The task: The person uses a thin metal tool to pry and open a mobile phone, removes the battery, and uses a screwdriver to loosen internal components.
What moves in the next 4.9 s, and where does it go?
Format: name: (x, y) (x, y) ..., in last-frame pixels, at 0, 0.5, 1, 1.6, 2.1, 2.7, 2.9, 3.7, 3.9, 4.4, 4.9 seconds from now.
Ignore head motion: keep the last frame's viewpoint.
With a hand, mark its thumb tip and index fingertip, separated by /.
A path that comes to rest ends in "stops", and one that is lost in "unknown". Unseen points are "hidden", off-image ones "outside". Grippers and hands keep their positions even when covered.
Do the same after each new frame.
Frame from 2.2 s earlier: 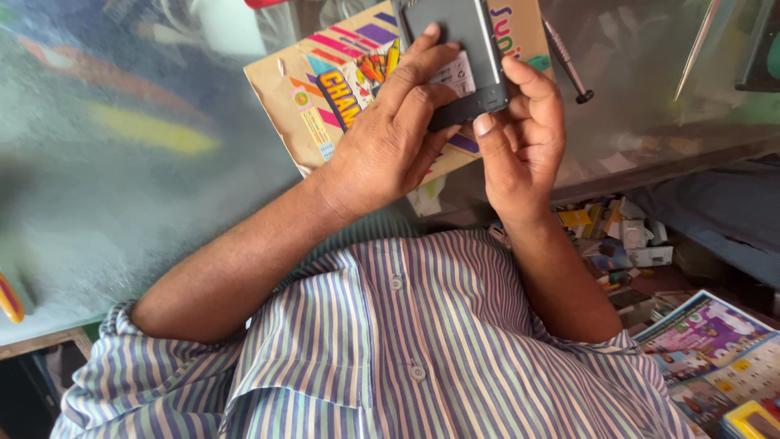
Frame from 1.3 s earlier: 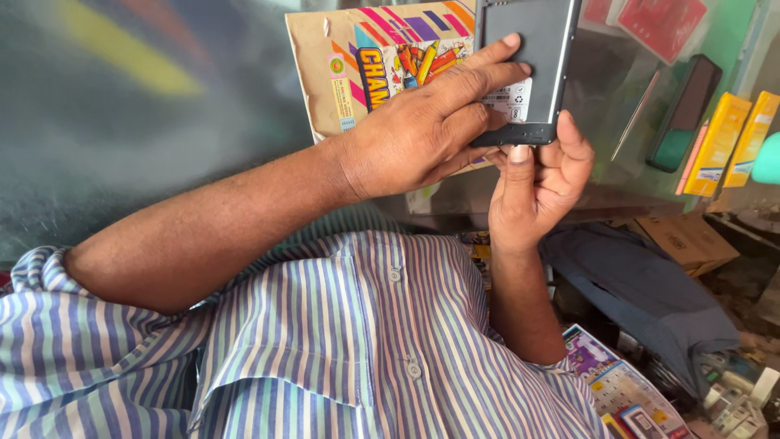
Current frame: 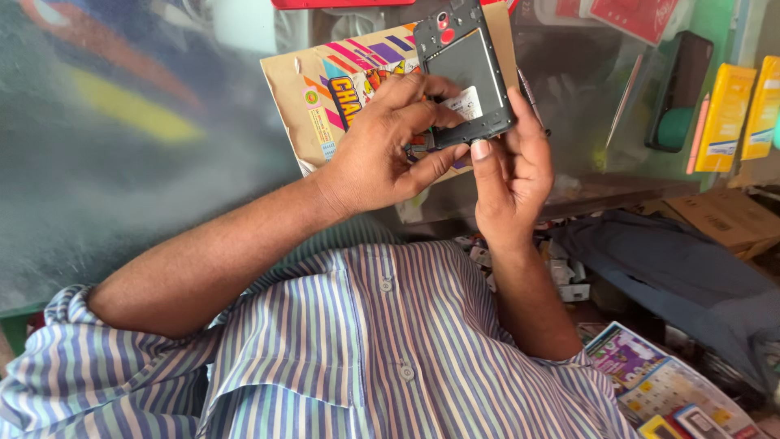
black mobile phone: (461, 67) (470, 72) (467, 74) (455, 84) (438, 89) (422, 85) (421, 87) (411, 96) (420, 92) (423, 94) (451, 97)
left hand: (454, 158)/(456, 124) (459, 152)/(458, 121) (455, 156)/(459, 122) (458, 171)/(465, 131) (467, 143)/(452, 142) (428, 129)/(403, 86) (418, 123)/outside (403, 88)/outside (409, 90)/outside (416, 106)/outside (433, 145)/(466, 15)
right hand: (483, 142)/(511, 96) (479, 140)/(512, 103) (476, 141)/(510, 106) (498, 138)/(514, 103) (458, 159)/(490, 123) (436, 164)/(454, 129) (435, 165)/(453, 131) (420, 169)/(441, 136) (428, 168)/(450, 135) (443, 186)/(459, 141) (479, 122)/(493, 66)

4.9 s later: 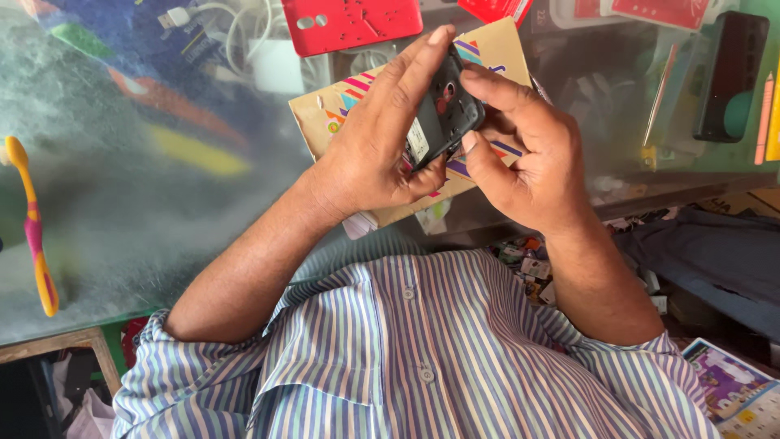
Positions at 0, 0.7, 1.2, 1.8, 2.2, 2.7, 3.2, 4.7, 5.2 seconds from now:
black mobile phone: (439, 112) (430, 118) (433, 112) (431, 104) (393, 58) (396, 66) (394, 60) (418, 78) (430, 80)
green-handled metal blade tool: (486, 128) (486, 128) (486, 128) (486, 128) (471, 126) (519, 123) (487, 145) (490, 150) (504, 145)
left hand: (435, 157)/(427, 42) (420, 175)/(433, 49) (443, 162)/(422, 36) (447, 150)/(429, 35) (418, 107)/outside (421, 101)/outside (428, 103)/(351, 3) (436, 128)/(387, 19) (439, 128)/(401, 24)
right hand: (473, 131)/(475, 78) (477, 145)/(475, 127) (472, 143)/(472, 130) (463, 138)/(474, 111) (471, 138)/(476, 114) (510, 130)/(509, 94) (454, 118)/(466, 115) (457, 113)/(471, 129) (465, 110)/(480, 122)

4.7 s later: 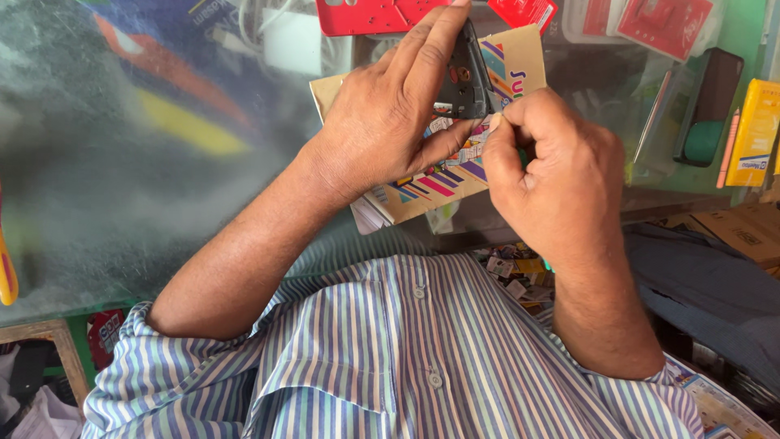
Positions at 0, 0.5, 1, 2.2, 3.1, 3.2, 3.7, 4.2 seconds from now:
black mobile phone: (458, 76) (470, 79) (468, 91) (467, 101) (467, 96) stops
green-handled metal blade tool: (524, 159) (540, 155) (541, 156) (537, 168) (596, 229) (592, 222) (599, 228) (606, 234)
left hand: (462, 130)/(442, 7) (464, 130)/(456, 15) (462, 146)/(471, 36) (470, 150)/(483, 46) (477, 148)/(496, 53) (472, 141)/(492, 57) (478, 148)/(495, 58) (472, 148)/(486, 47)
right hand: (499, 117)/(511, 135) (509, 114)/(520, 129) (511, 135)/(524, 140) (509, 137)/(525, 153) (520, 131)/(522, 156) (519, 131)/(519, 157) (523, 136)/(538, 141) (534, 134)/(537, 146)

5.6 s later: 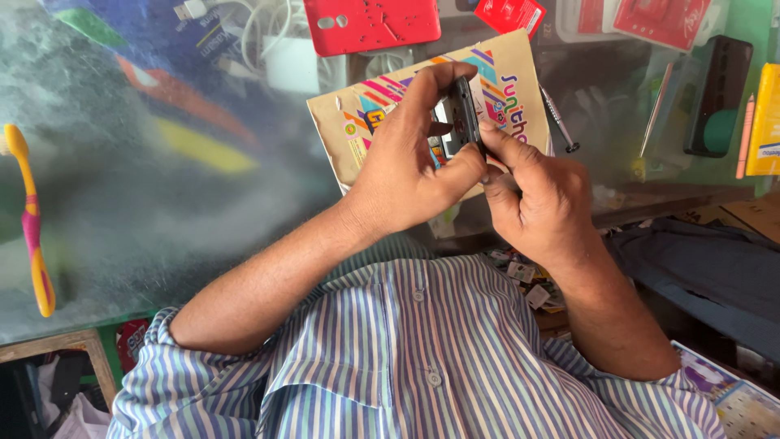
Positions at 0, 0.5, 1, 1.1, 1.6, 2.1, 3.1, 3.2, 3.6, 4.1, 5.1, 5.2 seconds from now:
black mobile phone: (461, 118) (472, 121) (481, 112) (484, 118) (492, 132) (488, 111) (503, 137) (502, 137) (502, 135) (502, 133) (478, 146) (477, 147)
green-handled metal blade tool: hidden hidden hidden hidden hidden (538, 205) (609, 195) (610, 191) (630, 199) (633, 200) (550, 181) (545, 181)
left hand: (473, 149)/(462, 76) (491, 136)/(484, 79) (487, 119)/(487, 74) (487, 116)/(491, 73) (498, 118)/(490, 101) (504, 132)/(494, 93) (497, 184)/(509, 74) (492, 185)/(504, 78) (505, 176)/(499, 78) (507, 174)/(507, 115) (499, 184)/(482, 137) (493, 187)/(477, 142)
right hand: (481, 164)/(487, 124) (484, 173)/(494, 136) (487, 168)/(498, 131) (491, 167)/(500, 130) (521, 151)/(518, 120) (512, 116)/(536, 71) (520, 134)/(503, 79) (522, 133)/(503, 84) (525, 133)/(504, 97) (522, 139)/(502, 99) (549, 192)/(561, 183) (547, 194)/(559, 182)

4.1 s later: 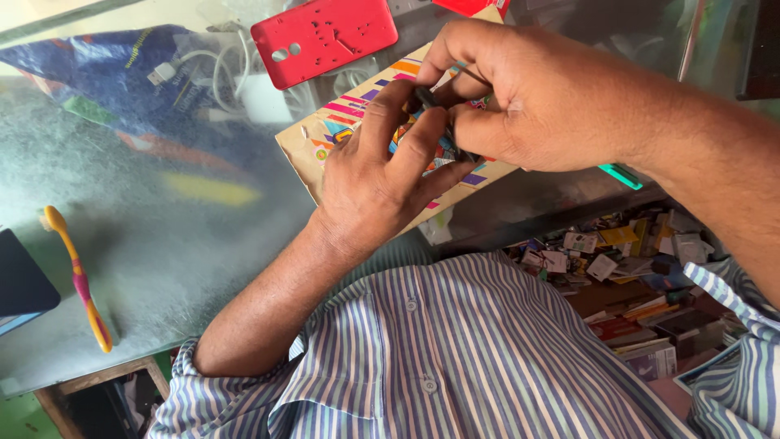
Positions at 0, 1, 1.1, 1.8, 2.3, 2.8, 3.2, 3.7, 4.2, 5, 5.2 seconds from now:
black mobile phone: (444, 122) (424, 140) (428, 140) (431, 143) (432, 139) (429, 132) (431, 126) (423, 135) (425, 133) (419, 134) (426, 133)
green-handled metal blade tool: (602, 166) (502, 163) (491, 165) (507, 137) (518, 117) (499, 111) (490, 110) (541, 168) (530, 158) (514, 144) (515, 134)
left hand: (470, 160)/(437, 105) (466, 172)/(415, 133) (465, 175)/(415, 138) (461, 184)/(422, 140) (461, 169)/(430, 136) (461, 164)/(452, 142) (454, 170)/(445, 136) (454, 164)/(434, 145) (443, 171)/(428, 149) (440, 170)/(429, 153) (440, 172)/(435, 153)
right hand: (462, 125)/(432, 88) (503, 174)/(514, 162) (498, 178)/(506, 164) (481, 189)/(497, 185) (481, 151)/(453, 128) (469, 148)/(441, 131) (470, 146)/(464, 127) (507, 154)/(512, 148) (465, 170)/(466, 149) (466, 162)/(455, 150) (472, 169)/(457, 153)

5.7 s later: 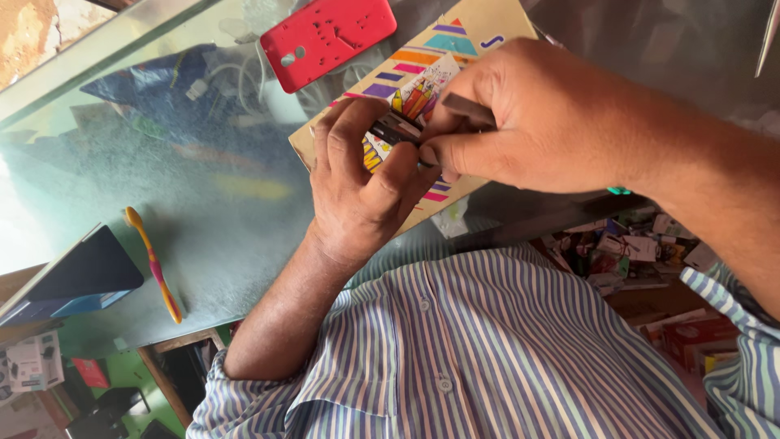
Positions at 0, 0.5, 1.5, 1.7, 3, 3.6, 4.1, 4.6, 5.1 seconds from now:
black mobile phone: (400, 130) (398, 129) (399, 125) (400, 124) (405, 125) (404, 125) (406, 120) (385, 123) (371, 129)
green-handled metal blade tool: (490, 118) (477, 154) hidden hidden (546, 179) (543, 185) (544, 184) hidden hidden
left hand: (434, 159)/(407, 149) (434, 164)/(410, 140) (432, 157)/(404, 130) (431, 156)/(404, 129) (373, 151)/(390, 106) (380, 138)/(395, 105) (379, 135)/(392, 92) (349, 121)/(356, 80) (297, 128)/(309, 71)
right hand: (438, 162)/(440, 152) (444, 175)/(451, 148) (443, 152)/(431, 123) (440, 154)/(429, 122) (421, 168)/(437, 153) (419, 156)/(435, 142) (413, 168)/(429, 144) (450, 153)/(458, 142) (424, 183)/(400, 119)

